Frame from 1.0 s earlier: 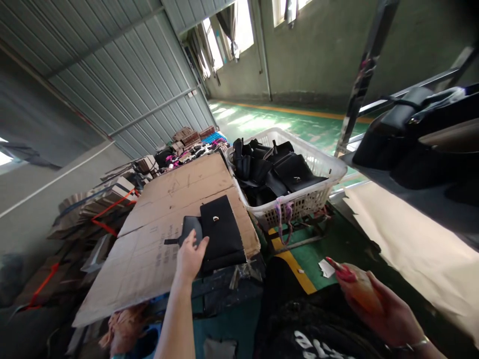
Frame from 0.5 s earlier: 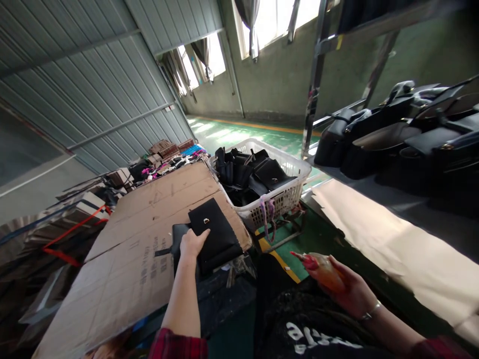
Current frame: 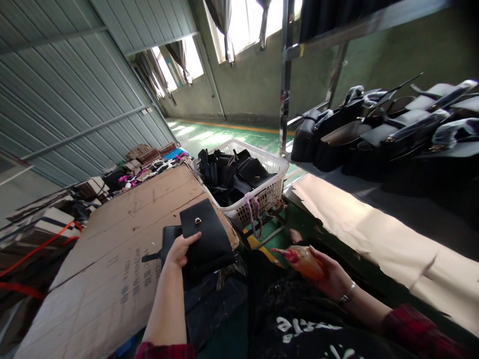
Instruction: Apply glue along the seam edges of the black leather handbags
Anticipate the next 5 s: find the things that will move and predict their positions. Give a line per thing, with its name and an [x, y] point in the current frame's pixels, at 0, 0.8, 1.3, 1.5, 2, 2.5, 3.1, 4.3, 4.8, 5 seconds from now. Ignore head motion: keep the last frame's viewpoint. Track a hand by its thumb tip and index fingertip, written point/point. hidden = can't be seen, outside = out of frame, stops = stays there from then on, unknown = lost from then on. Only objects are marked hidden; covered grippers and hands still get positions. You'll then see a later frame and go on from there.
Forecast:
glue squeeze bottle with red nozzle: [305, 262] [283, 221] [269, 214] [267, 213] [268, 217] [272, 222] [270, 226] [271, 227] [273, 241] [277, 249]
black leather bag with flap and clasp: [201, 239] [213, 236] [214, 238] [214, 239] [214, 239] [215, 238] [214, 237] [216, 235] stops
left hand: [201, 233]/[200, 232] [198, 240]/[202, 232] [198, 246]/[200, 232] [198, 247]/[199, 232] [199, 248]/[198, 239] [200, 246]/[198, 240] [200, 246]/[198, 241] [202, 243]/[203, 236] [204, 241]/[202, 233] [206, 239]/[203, 235]
right hand: [305, 248]/[296, 250] [288, 212]/[288, 212] [273, 206]/[274, 207] [270, 205]/[272, 207] [270, 209]/[272, 210] [273, 212]/[275, 214] [272, 215]/[274, 218] [275, 215]/[276, 220] [274, 228]/[273, 233] [276, 235]/[276, 239]

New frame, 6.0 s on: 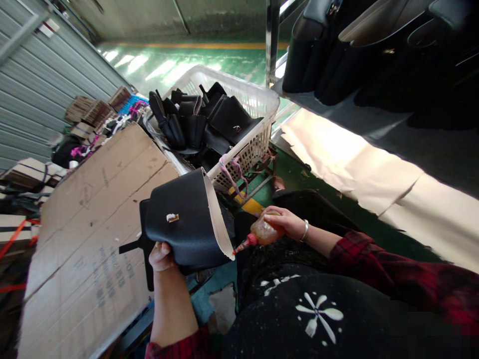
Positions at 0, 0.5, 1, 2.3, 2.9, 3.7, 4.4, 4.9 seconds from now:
glue squeeze bottle with red nozzle: [263, 231] [264, 228] [266, 224] [275, 211] [260, 202] [258, 209] [255, 205] [260, 210]
black leather bag with flap and clasp: [183, 221] [184, 221] [184, 220] [150, 207] [175, 222] [174, 225] stops
left hand: [165, 242]/[167, 224] [167, 241]/[168, 223] [169, 240]/[169, 221] [131, 243]/[120, 222] [180, 271]/[173, 260] [183, 272]/[174, 266] [187, 273]/[177, 269] [188, 272]/[179, 270]
right hand: [263, 217]/[263, 216] [263, 216]/[264, 215] [268, 212]/[267, 210] [282, 198]/[277, 201] [265, 190]/[265, 189] [256, 196]/[258, 195] [254, 191]/[257, 192] [259, 196]/[261, 197]

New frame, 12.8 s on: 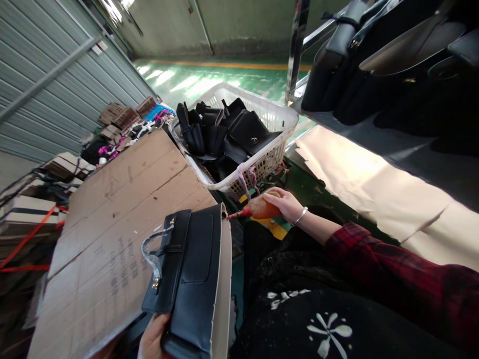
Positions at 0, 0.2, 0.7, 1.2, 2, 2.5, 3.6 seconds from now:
glue squeeze bottle with red nozzle: [260, 207] [262, 212] [259, 205] [260, 205] [263, 215] [261, 209] [266, 219]
right hand: [263, 195]/[265, 197] [263, 199]/[265, 200] [264, 192]/[266, 194] [263, 193]/[266, 196] [263, 202]/[265, 203] [264, 196]/[266, 198] [268, 205]/[271, 207]

